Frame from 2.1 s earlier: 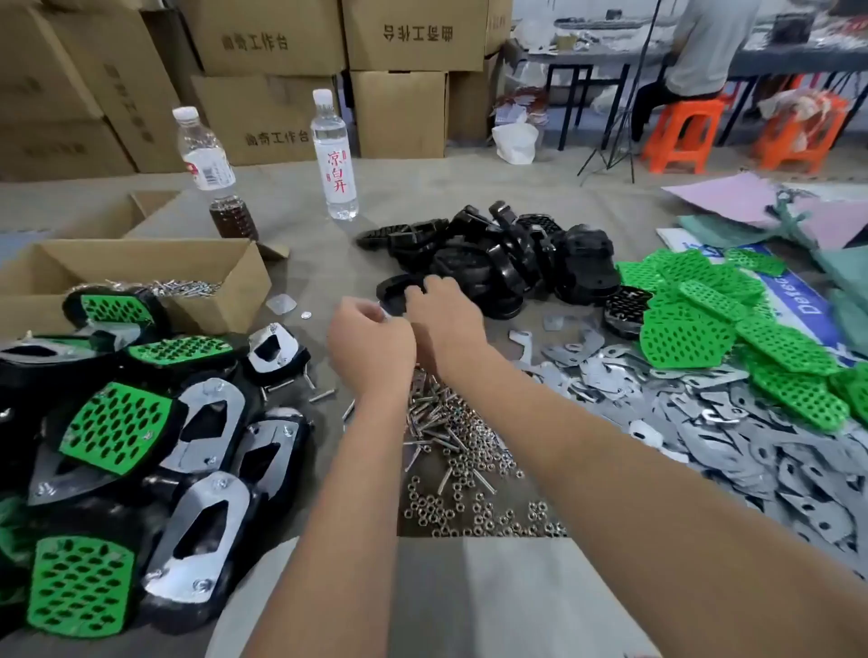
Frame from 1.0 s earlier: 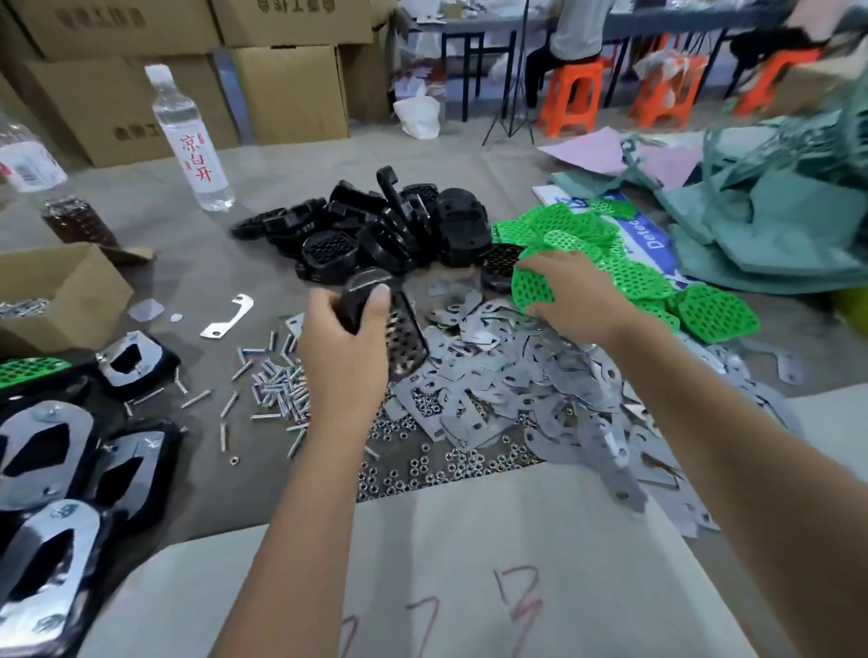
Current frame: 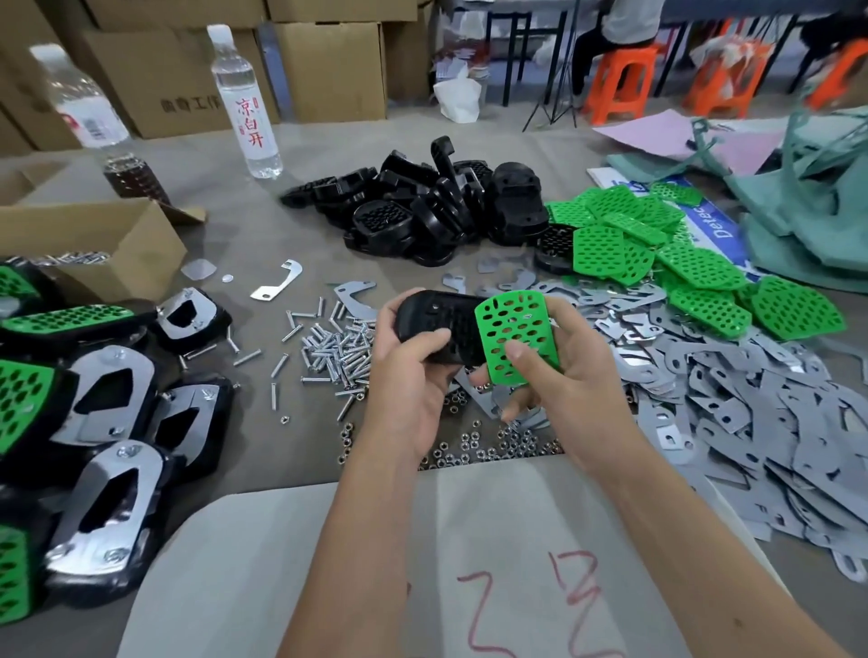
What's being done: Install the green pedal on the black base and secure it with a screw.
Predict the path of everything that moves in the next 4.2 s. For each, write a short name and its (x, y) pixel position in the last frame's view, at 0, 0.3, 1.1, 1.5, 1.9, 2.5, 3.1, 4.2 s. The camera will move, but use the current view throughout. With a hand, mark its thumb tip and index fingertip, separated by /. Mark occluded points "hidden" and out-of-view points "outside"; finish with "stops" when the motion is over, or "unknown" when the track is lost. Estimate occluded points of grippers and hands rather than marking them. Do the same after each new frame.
black plastic pedal base: (442, 327) (443, 331) (454, 331) (455, 335) (454, 336) (443, 340) (448, 345) (457, 342)
green perforated pedal plate: (517, 336) (503, 334) (508, 333) (500, 337) (499, 338) (494, 342) (501, 353) (508, 354)
left hand: (447, 338)/(434, 300) (430, 317)/(445, 299) (444, 327)/(450, 309) (453, 328)/(471, 312) (442, 320)/(458, 316) (480, 345)/(460, 323) (483, 330)/(481, 324) (475, 320)/(485, 332)
right hand: (506, 339)/(505, 310) (503, 344)/(517, 325) (522, 336)/(541, 311) (515, 337)/(531, 317) (513, 339)/(531, 321) (507, 343)/(505, 322) (517, 350)/(504, 332) (517, 352)/(511, 333)

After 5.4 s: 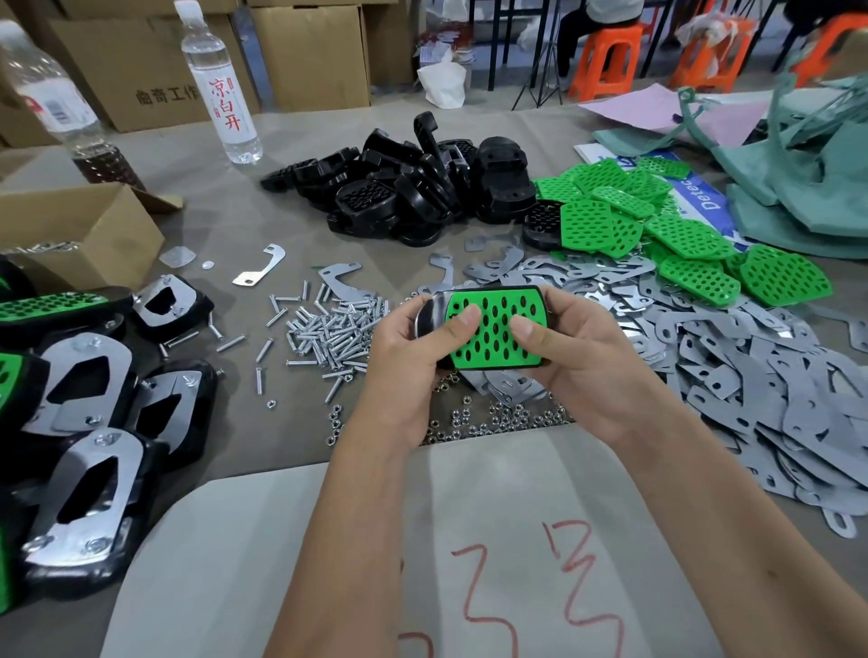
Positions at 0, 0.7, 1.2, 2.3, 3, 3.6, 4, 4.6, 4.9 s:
black plastic pedal base: (439, 326) (481, 300) (484, 277) (471, 281) (388, 265) (338, 270) (451, 295) (450, 308) (447, 304)
green perforated pedal plate: (496, 328) (506, 350) (495, 328) (484, 333) (412, 313) (355, 319) (454, 345) stops
silver screw: hidden hidden hidden hidden hidden hidden (503, 319) (479, 324) (475, 321)
left hand: (479, 315)/(475, 308) (480, 323)/(479, 310) (473, 318)/(466, 303) (462, 289)/(470, 321) (361, 276)/(390, 296) (312, 278)/(336, 295) (454, 323)/(453, 316) (462, 330)/(449, 325) (459, 325)/(446, 327)
right hand: (510, 324)/(493, 304) (514, 313)/(500, 313) (511, 308)/(492, 307) (501, 316)/(482, 328) (447, 342)/(436, 325) (432, 335)/(428, 327) (521, 304)/(516, 298) (482, 323)/(487, 325) (481, 319)/(488, 328)

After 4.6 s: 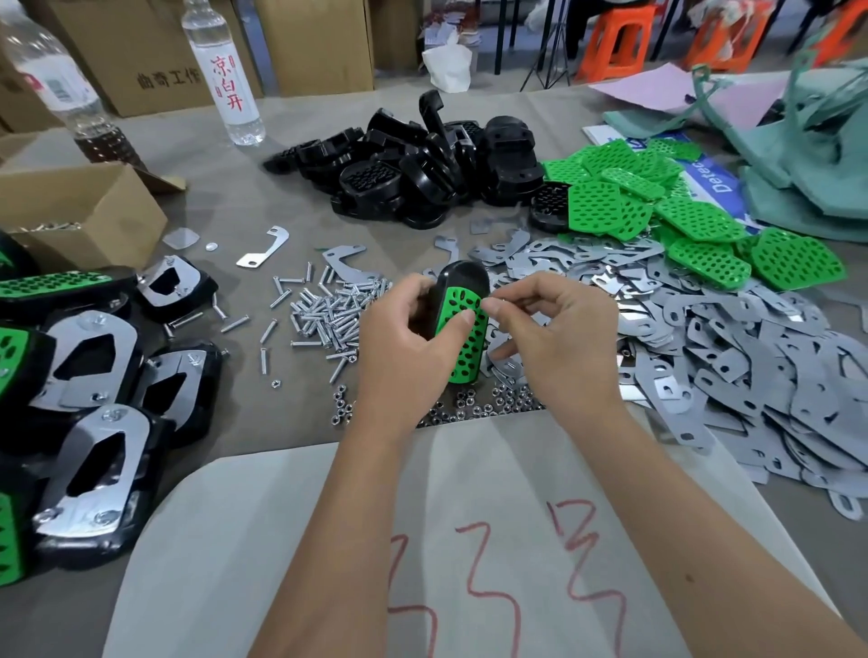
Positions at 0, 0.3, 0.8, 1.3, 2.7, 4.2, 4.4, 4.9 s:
black plastic pedal base: (454, 288) (452, 283) (452, 295) (461, 289) (454, 268) (334, 256) (365, 259) (428, 264)
green perforated pedal plate: (461, 334) (459, 331) (466, 320) (474, 309) (455, 320) (361, 294) (392, 299) (444, 298)
silver screw: (484, 304) (479, 301) (485, 299) (498, 287) (495, 283) (358, 254) (389, 261) (453, 266)
left hand: (466, 310)/(454, 305) (463, 305)/(450, 306) (475, 309)/(458, 311) (480, 302)/(464, 291) (455, 297)/(449, 287) (353, 283)/(342, 281) (384, 294)/(371, 288) (443, 297)/(420, 289)
right hand: (487, 303)/(492, 304) (486, 299)/(493, 308) (491, 296)/(496, 313) (507, 287)/(518, 328) (515, 263)/(505, 304) (410, 372)/(422, 371) (447, 324)/(454, 337) (463, 328)/(461, 336)

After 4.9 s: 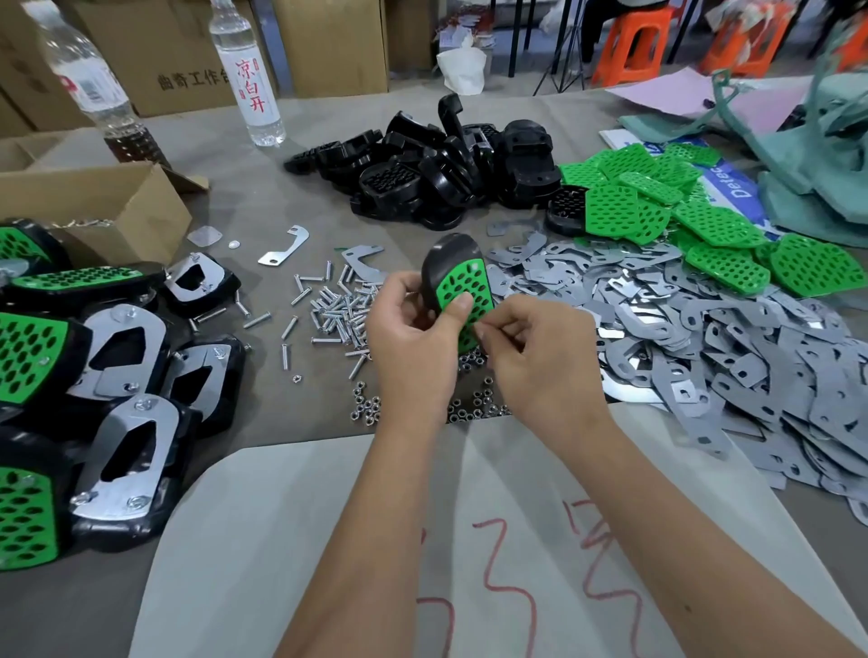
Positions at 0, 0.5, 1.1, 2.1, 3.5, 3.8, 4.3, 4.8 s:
black plastic pedal base: (449, 265) (423, 248) (265, 263) (487, 309) (477, 259) (488, 265) (526, 302) (474, 310)
green perforated pedal plate: (464, 298) (456, 283) (304, 279) (506, 330) (489, 294) (505, 290) hidden hidden
silver screw: (473, 267) (445, 244) hidden hidden hidden hidden (492, 286) (449, 288)
silver screw: (476, 327) hidden hidden hidden hidden hidden (555, 313) (490, 351)
silver screw: hidden hidden hidden (498, 286) (456, 272) (483, 270) (527, 266) (489, 278)
left hand: (463, 297)/(440, 289) (449, 285)/(433, 285) (277, 294)/(276, 291) (489, 312)/(514, 288) (458, 300)/(458, 276) (497, 276)/(509, 282) (542, 318)/(545, 289) (487, 313)/(488, 292)
right hand: (481, 328)/(479, 336) (479, 306)/(491, 312) (362, 349)/(355, 334) (509, 273)/(509, 280) (506, 329)/(514, 302) (532, 327)/(527, 276) (745, 348)/(796, 340) (651, 248)/(659, 243)

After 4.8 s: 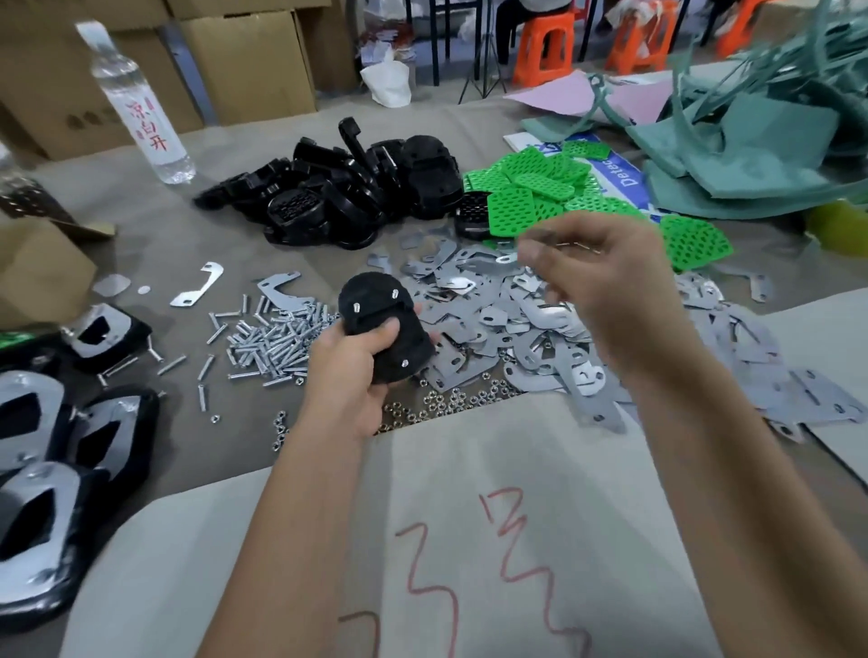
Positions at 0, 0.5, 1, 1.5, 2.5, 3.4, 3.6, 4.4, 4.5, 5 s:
black plastic pedal base: (385, 326) (355, 309) (351, 306) (367, 306) (379, 306) (383, 309) (390, 322) (391, 316) (393, 316) (415, 286)
hook-shaped metal plate: (559, 246) (371, 286) (374, 297) (389, 301) (400, 297) (405, 302) (408, 314) (411, 308) (412, 308) (436, 280)
silver screw: (357, 308) (349, 304) (342, 300) (352, 301) (368, 298) (368, 293) hidden hidden hidden hidden
silver screw: (406, 362) hidden hidden hidden hidden (411, 358) (410, 367) (414, 366) (416, 365) (434, 335)
silver screw: (395, 293) (384, 285) (372, 276) (386, 281) (397, 279) (401, 280) (400, 292) (406, 290) (408, 291) (433, 263)
left hand: (397, 327)/(397, 306) (376, 311)/(362, 294) (376, 308)/(363, 293) (389, 313)/(382, 294) (405, 332)/(398, 311) (400, 320)/(401, 297) (378, 298)/(383, 295) (391, 314)/(385, 309) (396, 313)/(386, 306) (399, 288)/(396, 279)
right hand: (520, 250)/(524, 245) (430, 279)/(397, 288) (387, 324)/(403, 324) (394, 329)/(420, 334) (409, 313)/(430, 323) (408, 320)/(408, 301) (404, 329)/(411, 306) (403, 321)/(399, 295) (403, 322)/(399, 290) (437, 316)/(436, 279)

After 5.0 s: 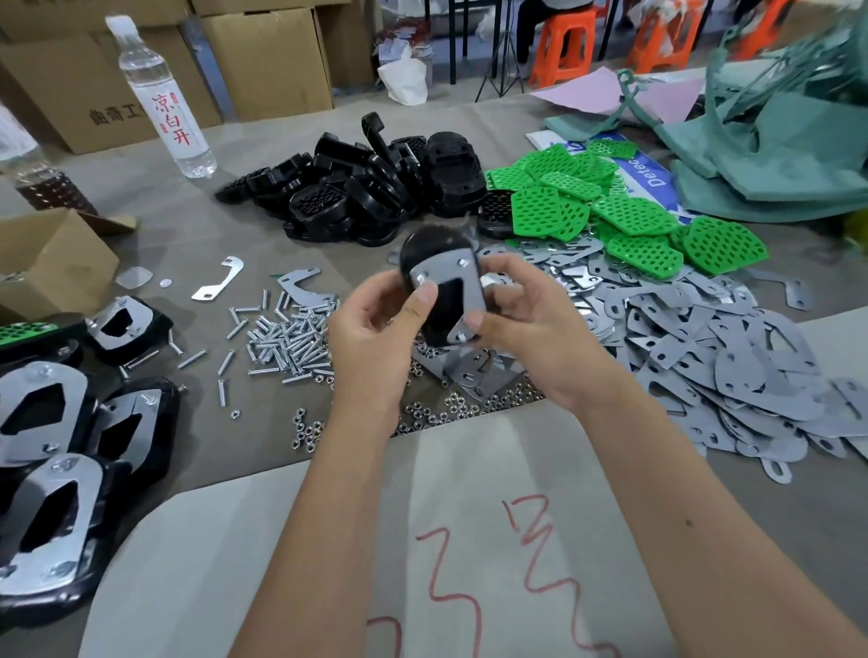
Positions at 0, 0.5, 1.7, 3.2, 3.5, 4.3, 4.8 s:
black plastic pedal base: (442, 285) (503, 250) (446, 300) (371, 324) (361, 325) (387, 330) (407, 330)
hook-shaped metal plate: (464, 279) (522, 243) (460, 294) (388, 311) (381, 314) (407, 320) (427, 323)
hook-shaped metal plate: hidden hidden (434, 333) (363, 341) (359, 347) (380, 353) (401, 359)
silver screw: hidden (490, 225) (424, 284) (347, 293) (337, 295) (365, 299) (392, 300)
silver screw: (461, 335) (498, 295) (450, 354) (387, 353) (382, 359) (398, 370) (416, 374)
silver screw: (462, 262) (525, 226) (459, 276) (381, 290) (372, 290) (402, 297) hidden
left hand: (427, 287)/(424, 277) (440, 345)/(435, 345) (428, 316)/(427, 329) (364, 299)/(339, 321) (353, 302)/(331, 326) (377, 307)/(361, 329) (407, 315)/(376, 333)
right hand: (464, 317)/(464, 278) (509, 279)/(525, 256) (460, 317)/(453, 273) (429, 357)/(434, 361) (427, 370)/(431, 371) (441, 308)/(434, 299) (433, 302)/(425, 297)

